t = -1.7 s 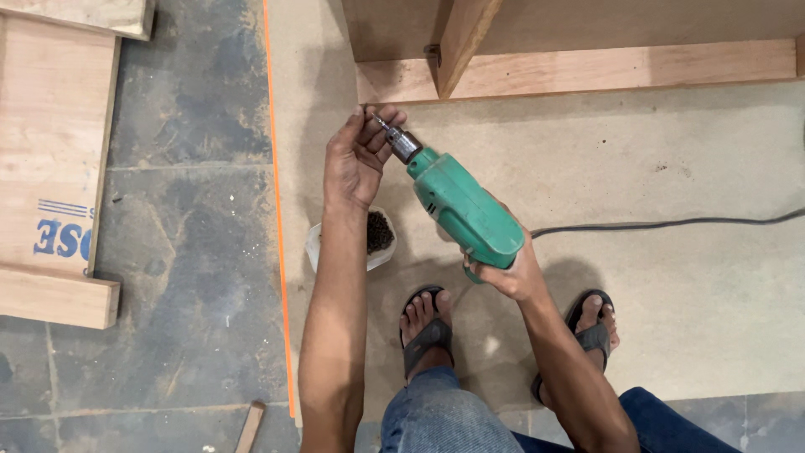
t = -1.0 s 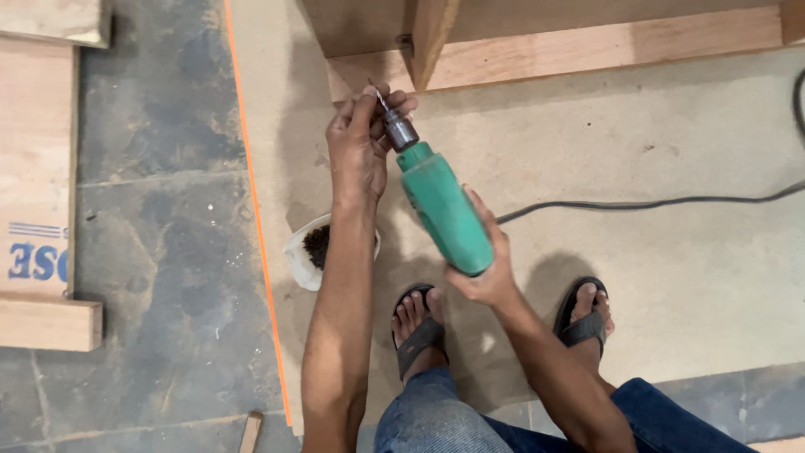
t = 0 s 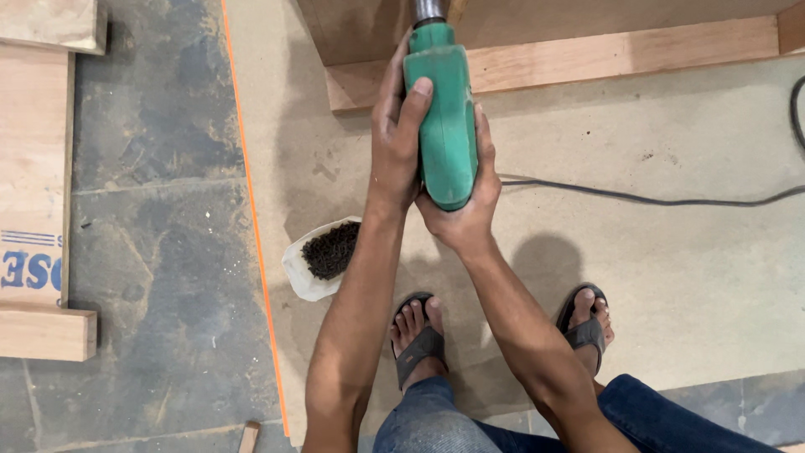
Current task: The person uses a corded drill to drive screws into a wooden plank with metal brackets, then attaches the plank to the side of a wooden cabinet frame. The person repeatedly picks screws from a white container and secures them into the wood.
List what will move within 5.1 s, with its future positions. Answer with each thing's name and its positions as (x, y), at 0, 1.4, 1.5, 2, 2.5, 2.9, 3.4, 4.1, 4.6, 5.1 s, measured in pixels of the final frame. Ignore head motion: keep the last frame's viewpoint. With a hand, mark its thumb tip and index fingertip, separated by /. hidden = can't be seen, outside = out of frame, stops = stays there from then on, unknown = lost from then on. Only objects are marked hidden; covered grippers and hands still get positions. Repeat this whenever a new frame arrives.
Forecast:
green corded drill: (443, 120) (443, 118) (441, 117) (434, 103) (451, 189) (442, 188) (438, 194) (442, 200) (471, 214) (474, 211)
small dark screw: hidden hidden hidden hidden hidden hidden hidden hidden (338, 113) (367, 108)
left hand: (426, 91)/(415, 39) (489, 175)/(399, 99) (488, 174)/(398, 97) (480, 166)/(390, 80) (339, 266)/(338, 269) (347, 270)/(350, 269) (335, 262)/(340, 263) (329, 242)/(319, 251) (324, 108)/(343, 120) (362, 94)/(370, 111)
right hand: (414, 186)/(482, 115) (436, 165)/(480, 113) (435, 163)/(481, 109) (423, 170)/(484, 103) (440, 249)/(478, 181) (435, 245)/(467, 179) (442, 254)/(463, 182) (454, 261)/(468, 186) (484, 278)/(469, 237) (482, 273)/(487, 200)

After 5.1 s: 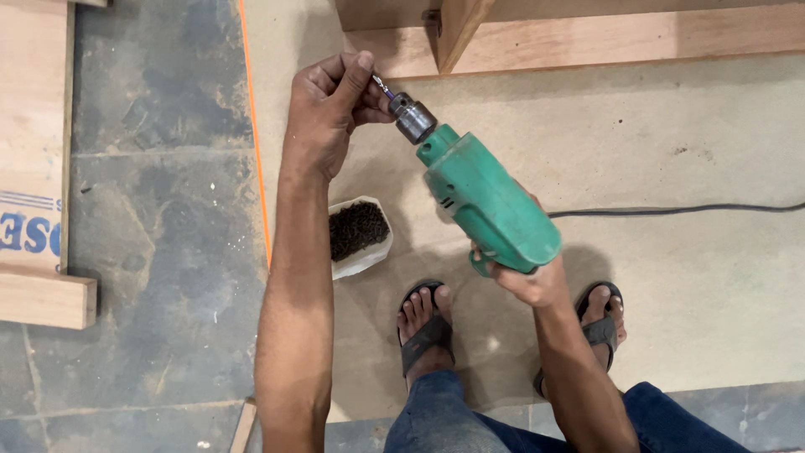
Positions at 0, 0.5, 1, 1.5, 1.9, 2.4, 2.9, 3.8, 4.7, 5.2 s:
green corded drill: (488, 199) (461, 125) (465, 112) (464, 108) (454, 111) (460, 101) (458, 87) (474, 171) (585, 247) (578, 242)
left hand: (364, 56)/(373, 77) outside outside/(426, 11) outside/(434, 4) (508, 200)/(403, 88) (511, 183)/(407, 78) (508, 167)/(399, 54) (337, 225)/(338, 220) (430, 101)/(444, 92) (427, 109)/(439, 104)
right hand: (491, 267)/(503, 187) (439, 184)/(508, 124) (442, 175)/(512, 109) (444, 179)/(510, 110) (442, 166)/(499, 113) (424, 161)/(504, 103) (428, 155)/(510, 80) (466, 243)/(523, 159) (596, 329)/(604, 217) (595, 322)/(593, 217)

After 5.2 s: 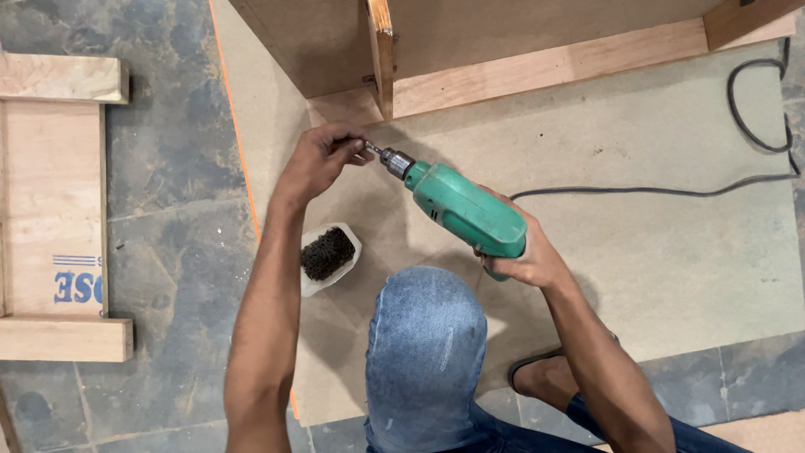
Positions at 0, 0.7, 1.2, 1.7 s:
green corded drill: (465, 209) (443, 191) (423, 139) (420, 135)
small dark screw: (361, 140) (395, 81) (384, 9) (379, 4)
left hand: (358, 143)/(366, 141) (387, 89)/(398, 90) (390, 71)/(404, 57) (386, 72)/(402, 58)
right hand: (489, 263)/(475, 193) (445, 237)/(469, 171) (422, 191)/(453, 126) (418, 189)/(448, 121)

